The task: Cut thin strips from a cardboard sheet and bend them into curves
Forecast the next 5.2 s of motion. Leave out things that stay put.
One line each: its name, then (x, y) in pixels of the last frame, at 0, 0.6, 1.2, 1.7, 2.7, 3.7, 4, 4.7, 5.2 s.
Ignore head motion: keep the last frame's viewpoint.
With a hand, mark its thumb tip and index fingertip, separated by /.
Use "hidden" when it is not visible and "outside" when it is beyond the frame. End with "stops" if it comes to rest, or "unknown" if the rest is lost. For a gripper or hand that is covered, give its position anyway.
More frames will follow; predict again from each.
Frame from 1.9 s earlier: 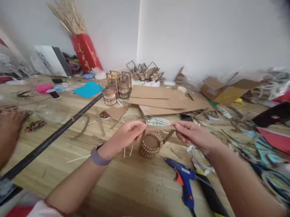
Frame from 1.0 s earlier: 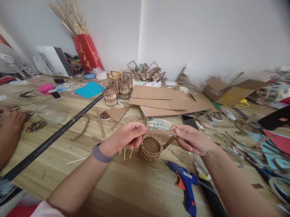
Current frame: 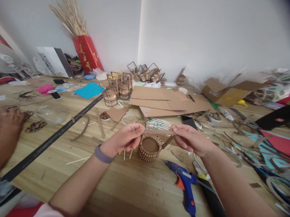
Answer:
left hand: (147, 128)/(139, 137) (148, 128)/(140, 136) (148, 130)/(140, 135) (146, 127)/(140, 135) (148, 131)/(148, 132) (146, 130)/(143, 133) (143, 133)/(147, 128) (148, 134)/(149, 135) (150, 134)/(148, 137)
right hand: (171, 128)/(173, 135) (173, 127)/(168, 131) (191, 166)/(189, 169) (144, 130)/(142, 129) (147, 133)/(142, 130) (165, 120)/(159, 115) (172, 124)/(167, 122) (173, 129)/(167, 131) (174, 131)/(167, 131)

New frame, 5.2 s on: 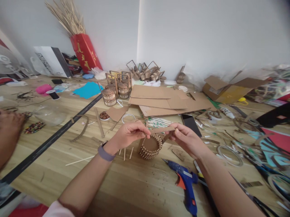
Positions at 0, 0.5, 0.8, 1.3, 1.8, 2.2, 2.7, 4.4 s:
blue hot glue gun: (186, 179) (186, 179) (186, 179) (186, 179) (188, 181) (189, 183) (252, 200) hidden
left hand: (150, 134)/(148, 138) (143, 133)/(144, 133) (143, 131)/(142, 129) (142, 129)/(142, 125) (141, 128)/(141, 125) (150, 116)/(150, 120) (173, 135)/(162, 137) (167, 135)/(160, 136)
right hand: (175, 130)/(168, 131) (164, 140)/(160, 136) (160, 144)/(159, 145) (160, 146)/(158, 143) (184, 193)/(189, 190) (183, 187)/(189, 191) (231, 209)/(242, 212) unknown

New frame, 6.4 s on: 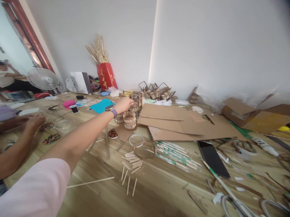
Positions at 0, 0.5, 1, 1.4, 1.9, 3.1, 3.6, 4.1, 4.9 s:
small cardboard and stick basket with handle: (130, 119) (127, 123) (133, 137) (147, 145) (179, 156) (216, 152) (210, 147) stops
black smartphone: (213, 159) (213, 159) (213, 159) (205, 146) (222, 161) (236, 172) (225, 164) (260, 200) (243, 184)
bunch of short wooden sticks: (131, 166) (131, 166) (131, 166) (131, 166) (131, 166) (131, 166) (131, 166) (133, 173) (134, 164)
left hand: (133, 103)/(132, 105) (131, 103)/(131, 106) (142, 114)/(143, 115) (159, 126)/(159, 127) (210, 133)/(201, 133) (243, 139)/(245, 124) (162, 139)/(163, 135) (142, 152)/(141, 156) (159, 171)/(158, 171)

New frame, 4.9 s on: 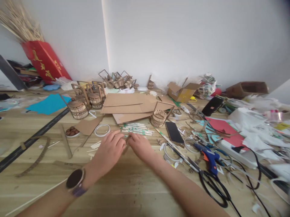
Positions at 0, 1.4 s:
left hand: (122, 146)/(122, 147) (109, 174)/(109, 151)
right hand: (132, 143)/(129, 143) (171, 189)/(167, 168)

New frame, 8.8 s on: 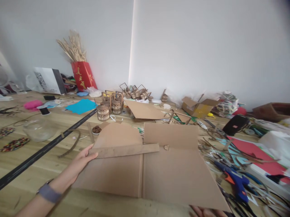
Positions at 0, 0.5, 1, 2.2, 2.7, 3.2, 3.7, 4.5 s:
large creased cardboard sheet: (147, 170) (144, 162) (143, 159) (141, 156) stops
long straight cardboard strip: (119, 159) (123, 152) (125, 152) (141, 181) (142, 178) (141, 178) (140, 180) (154, 181)
small cardboard curl: (168, 151) (160, 148) stops
large black-handled scissors: (229, 199) (229, 199) (229, 199) (216, 190) (229, 201) (249, 207) stops
black and yellow utility knife: hidden (221, 204) (221, 204) (221, 204) (221, 204) (223, 190) (224, 191) (226, 192)
black and clear pen: hidden hidden hidden hidden hidden hidden (219, 181) (204, 186)

